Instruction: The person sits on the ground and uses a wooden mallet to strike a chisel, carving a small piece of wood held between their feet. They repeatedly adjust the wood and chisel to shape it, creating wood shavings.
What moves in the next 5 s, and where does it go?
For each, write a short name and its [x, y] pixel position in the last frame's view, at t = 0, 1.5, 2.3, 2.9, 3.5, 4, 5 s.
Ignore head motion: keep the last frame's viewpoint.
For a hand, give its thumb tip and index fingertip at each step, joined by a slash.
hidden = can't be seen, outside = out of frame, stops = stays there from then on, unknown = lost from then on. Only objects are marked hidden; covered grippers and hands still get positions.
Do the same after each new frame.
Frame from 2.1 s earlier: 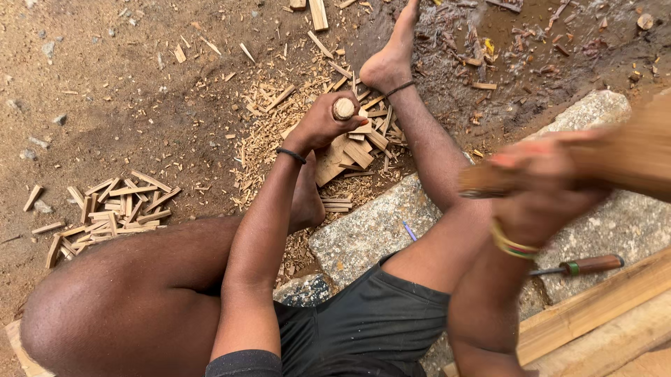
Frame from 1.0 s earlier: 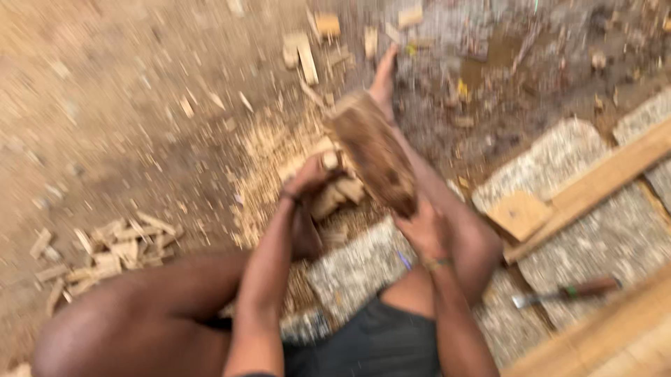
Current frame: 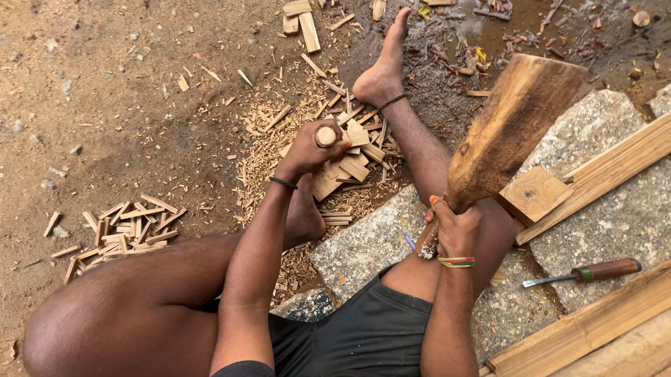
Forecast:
large wooden mallet: [503, 138] [475, 131] [561, 191] [367, 129] [519, 145] [491, 140] [560, 206]
wide-bladed chisel with wooden handle: [325, 137] [324, 131] [332, 127] [328, 125] [324, 123] [320, 132] [324, 130]
right hand: [436, 199]/[437, 198] [421, 197]/[428, 202] [635, 180]/[608, 190] [402, 196]/[423, 174] [438, 207]/[443, 206] [424, 208]/[426, 211] [501, 184]/[544, 172]

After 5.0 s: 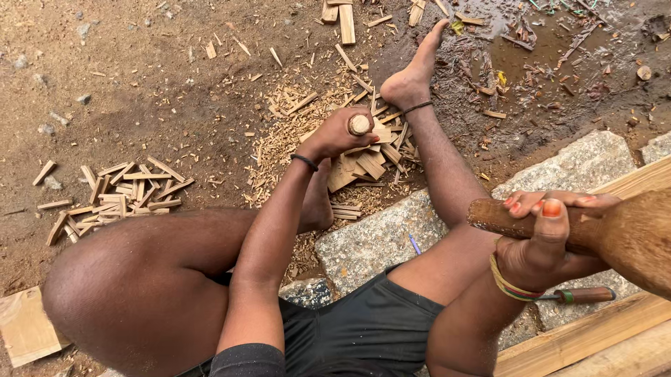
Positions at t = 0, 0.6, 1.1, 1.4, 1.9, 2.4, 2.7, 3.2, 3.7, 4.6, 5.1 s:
large wooden mallet: [608, 230] [591, 202] [390, 129] [511, 159] [517, 179] [491, 170] [508, 157] [577, 207] [379, 151] [520, 179] [502, 173]
left hand: [378, 140]/[364, 133] [380, 137]/[367, 131] [369, 150]/[365, 140] [370, 143]/[368, 133] [374, 135]/[361, 131] [374, 138]/[363, 134] [373, 138]/[361, 135] [379, 140]/[368, 133] [366, 147]/[360, 140] [375, 140]/[362, 134] [376, 141]/[364, 137]
right hand: [553, 202]/[593, 197] [634, 181]/[620, 185] [424, 198]/[445, 181] [450, 215]/[468, 220] [448, 233]/[449, 234] [437, 229]/[446, 234] [438, 221]/[443, 226] [612, 184]/[624, 180] [418, 206]/[434, 183] [450, 227]/[455, 225] [442, 226]/[447, 224]

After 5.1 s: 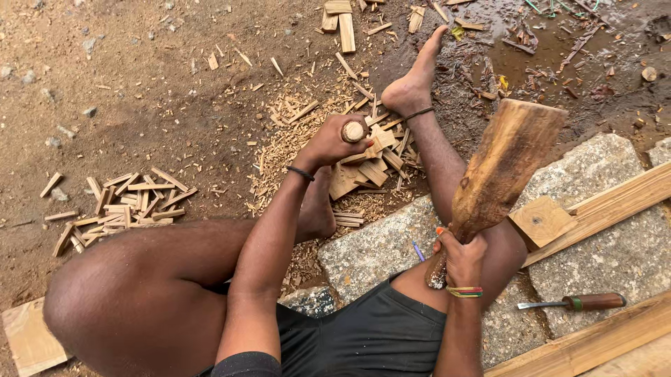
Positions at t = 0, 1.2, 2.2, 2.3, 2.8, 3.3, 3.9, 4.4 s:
large wooden mallet: [501, 176] [480, 172] [590, 209] [585, 204] [383, 146] [507, 185] [482, 178] [486, 174]
wide-bladed chisel with wooden handle: [353, 131] [351, 132] [357, 130] [356, 132] [346, 148] [344, 126] [350, 137] [346, 131]
left hand: [372, 145]/[361, 141] [371, 145]/[359, 140] [375, 144]/[362, 140] [372, 146]/[360, 141] [361, 159]/[356, 152] [368, 140]/[354, 136] [369, 150]/[358, 146] [368, 144]/[354, 141]
right hand: [441, 230]/[446, 228] [432, 229]/[438, 226] [620, 196]/[655, 191] [612, 196]/[646, 192] [408, 209]/[427, 192] [441, 232]/[446, 232] [432, 232]/[436, 232] [431, 228]/[437, 227]

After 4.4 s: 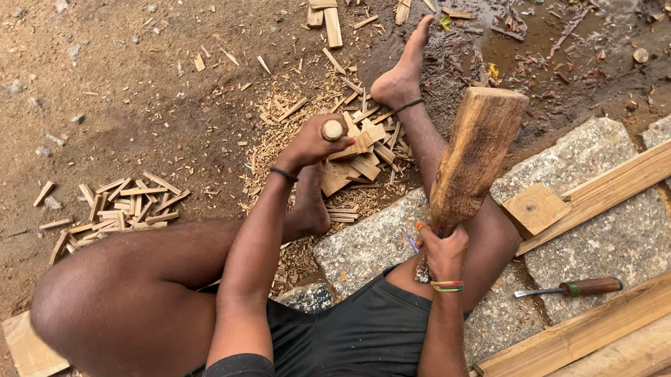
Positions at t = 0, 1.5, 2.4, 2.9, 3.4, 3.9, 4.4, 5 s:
large wooden mallet: [474, 168] [354, 138] [497, 146] [455, 138] [540, 110] [356, 128] [456, 115] [422, 201]
wide-bladed chisel with wooden handle: [332, 130] hidden [329, 126] [330, 127] [328, 126] [328, 129] [328, 131] [292, 96]
left hand: [354, 143]/[341, 140] [349, 149]/[340, 143] [353, 137]/[341, 135] [352, 139]/[341, 135] [349, 140]/[337, 136] [346, 150]/[338, 141] [347, 144]/[340, 138] [315, 94]/[302, 89]
right hand: [421, 224]/[427, 223] [410, 190]/[422, 173] [425, 213]/[429, 214] [416, 212]/[429, 213] [439, 189]/[476, 185] [404, 183]/[423, 160] [440, 192]/[463, 180] [404, 258]/[407, 255]

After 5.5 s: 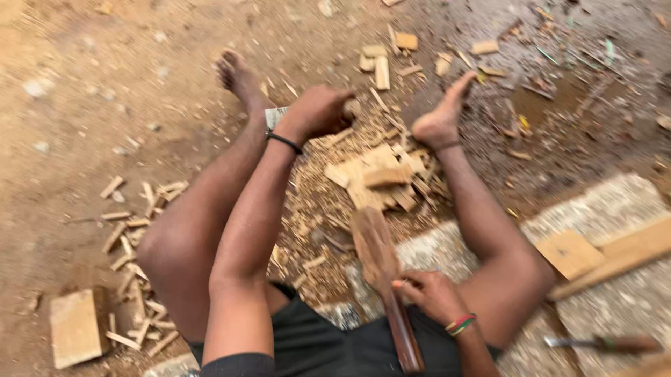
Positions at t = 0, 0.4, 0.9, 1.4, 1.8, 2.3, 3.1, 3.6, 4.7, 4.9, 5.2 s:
large wooden mallet: [382, 267] [375, 242] stops
wide-bladed chisel with wooden handle: [312, 113] [197, 69] [224, 102] [225, 121] [225, 117] [217, 113] [222, 119] [222, 122] [228, 116] [226, 110] [221, 107]
ridged wooden block: [386, 176] [386, 176] [386, 176] [386, 176] [386, 176] [386, 176] [374, 148] [308, 110] [299, 97] stops
flat rectangular wood piece: hidden [391, 155] [384, 167] [381, 47] stops
small pale wood slat: [337, 175] [337, 175] [337, 175] [327, 163] [354, 161] [409, 144] hidden hidden hidden hidden hidden
left hand: [351, 110]/[348, 96] [252, 84]/[248, 75] [259, 121]/[263, 109] [265, 140]/[263, 129] [266, 135]/[264, 123] [255, 125]/[247, 121] [261, 133]/[247, 125] [260, 132]/[249, 124] [259, 121]/[256, 112] [255, 119]/[251, 110] [253, 116]/[249, 106]
right hand: [396, 277]/[400, 273] [370, 170]/[375, 149] [367, 160]/[371, 153] [327, 167]/[332, 145] [342, 163]/[340, 148] [402, 147]/[411, 128] [357, 159]/[375, 145] [316, 119]/[326, 94] [409, 158]/[420, 143] [411, 159]/[418, 148] [404, 165]/[414, 153]

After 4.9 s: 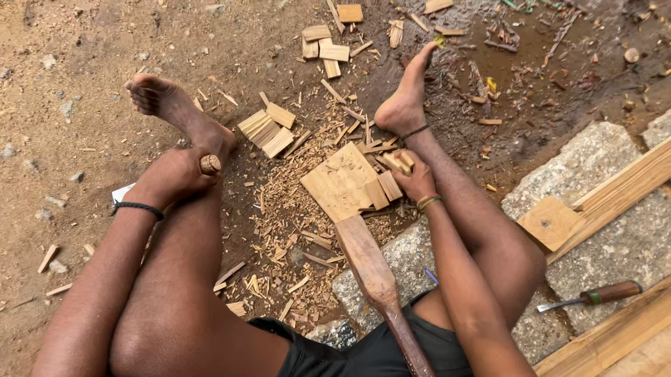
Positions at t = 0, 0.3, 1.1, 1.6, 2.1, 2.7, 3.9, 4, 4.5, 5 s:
wide-bladed chisel with wooden handle: [176, 176] [170, 174] [175, 182] [165, 181] [172, 182] [166, 181] [183, 231] [187, 227] [162, 220] [166, 224]
bunch of small wood pieces: [396, 162] [391, 172] [280, 116] stops
short wood slat: [376, 194] [376, 194] [375, 192] [374, 192] [375, 182] [293, 129] stops
small wooden block: hidden hidden hidden hidden hidden [362, 167] [382, 207] [373, 198] [334, 179] [343, 186]
left hand: [212, 177]/[205, 167] [209, 175]/[202, 163] [222, 185]/[208, 174] [213, 179]/[205, 168] [212, 177]/[205, 171] [210, 177]/[201, 170] [221, 248]/[211, 216] [222, 247]/[210, 220] [198, 227]/[184, 210] [193, 236]/[179, 207]
right hand: [391, 171]/[396, 157] [385, 179]/[393, 164] [282, 133]/[285, 100] [379, 200]/[391, 178] [364, 193]/[381, 173] [361, 138]/[362, 135] [366, 225]/[388, 184] [358, 218]/[376, 181] [340, 188]/[339, 169] [341, 185]/[337, 168]

